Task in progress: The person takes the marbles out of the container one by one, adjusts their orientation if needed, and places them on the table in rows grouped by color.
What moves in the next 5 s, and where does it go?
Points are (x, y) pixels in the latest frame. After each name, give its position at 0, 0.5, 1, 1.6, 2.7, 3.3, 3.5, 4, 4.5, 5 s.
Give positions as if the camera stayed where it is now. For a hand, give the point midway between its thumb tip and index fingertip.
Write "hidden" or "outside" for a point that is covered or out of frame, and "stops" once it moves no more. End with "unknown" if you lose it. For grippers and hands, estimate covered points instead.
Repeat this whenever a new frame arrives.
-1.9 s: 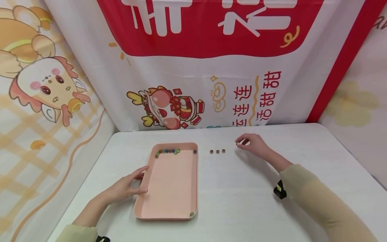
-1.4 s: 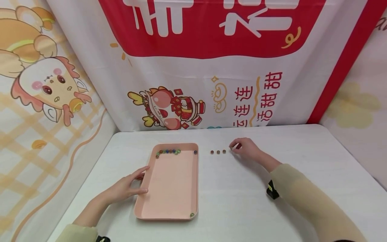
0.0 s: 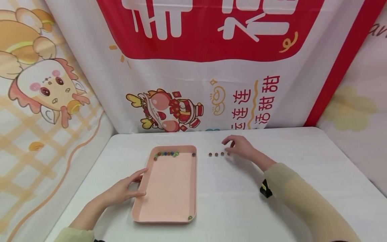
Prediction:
red-brown glass marble: (169, 154) (169, 154) (169, 154) (169, 154) hidden (167, 158) (167, 159) (168, 161) (170, 158) (180, 151)
right hand: (220, 146) (198, 147) (184, 149) (174, 152) (165, 155) (163, 159) (163, 161) (164, 163) (165, 160) (175, 153)

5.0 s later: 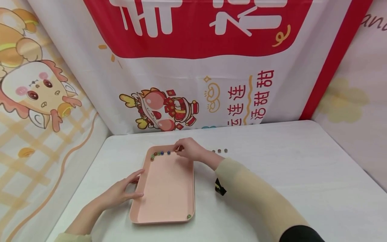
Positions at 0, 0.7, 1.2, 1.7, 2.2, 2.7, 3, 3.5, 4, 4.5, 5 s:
red-brown glass marble: (176, 151) (199, 145) (218, 143) (231, 145) (233, 148) stops
right hand: (172, 152) (195, 148) (214, 145) (226, 145) (229, 147) (228, 150) (229, 151) (228, 151) (229, 151) (226, 140) (207, 137)

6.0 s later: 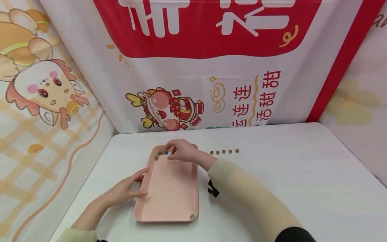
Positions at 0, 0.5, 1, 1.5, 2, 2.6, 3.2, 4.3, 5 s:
red-brown glass marble: (157, 159) (157, 159) (156, 160) (156, 161) (156, 163) (159, 164) (165, 166) (189, 158) (223, 150)
right hand: (163, 154) (157, 159) (153, 163) (152, 163) (153, 165) (157, 167) (161, 167) (184, 159) (218, 150)

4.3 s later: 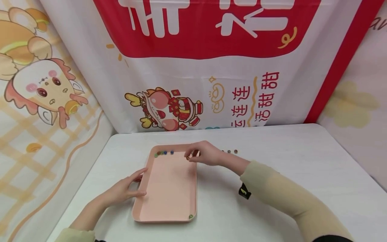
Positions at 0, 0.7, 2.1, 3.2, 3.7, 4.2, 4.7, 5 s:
red-brown glass marble: (187, 158) (222, 150) (242, 150) stops
right hand: (183, 159) (217, 150) (239, 150) (239, 146) (204, 142) (174, 148) (163, 154) (161, 154)

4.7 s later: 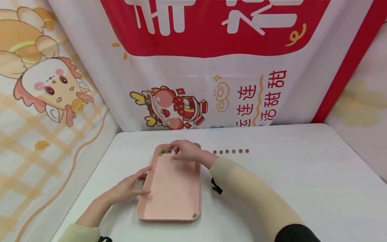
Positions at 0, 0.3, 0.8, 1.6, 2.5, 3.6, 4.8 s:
red-brown glass marble: (163, 152) (163, 152) (163, 152) hidden (166, 160) (156, 172) (155, 176)
right hand: (167, 153) (166, 153) (160, 155) (159, 156) (162, 162) (159, 168) (152, 176)

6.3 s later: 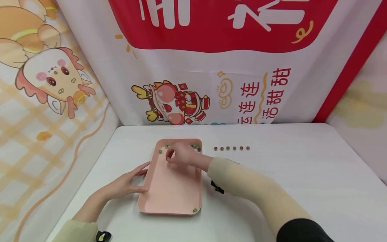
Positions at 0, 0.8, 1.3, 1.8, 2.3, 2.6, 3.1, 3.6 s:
red-brown glass marble: (168, 160) (205, 153) (234, 146) (256, 141) (255, 146) stops
right hand: (164, 160) (201, 154) (230, 146) (252, 141) (252, 146) stops

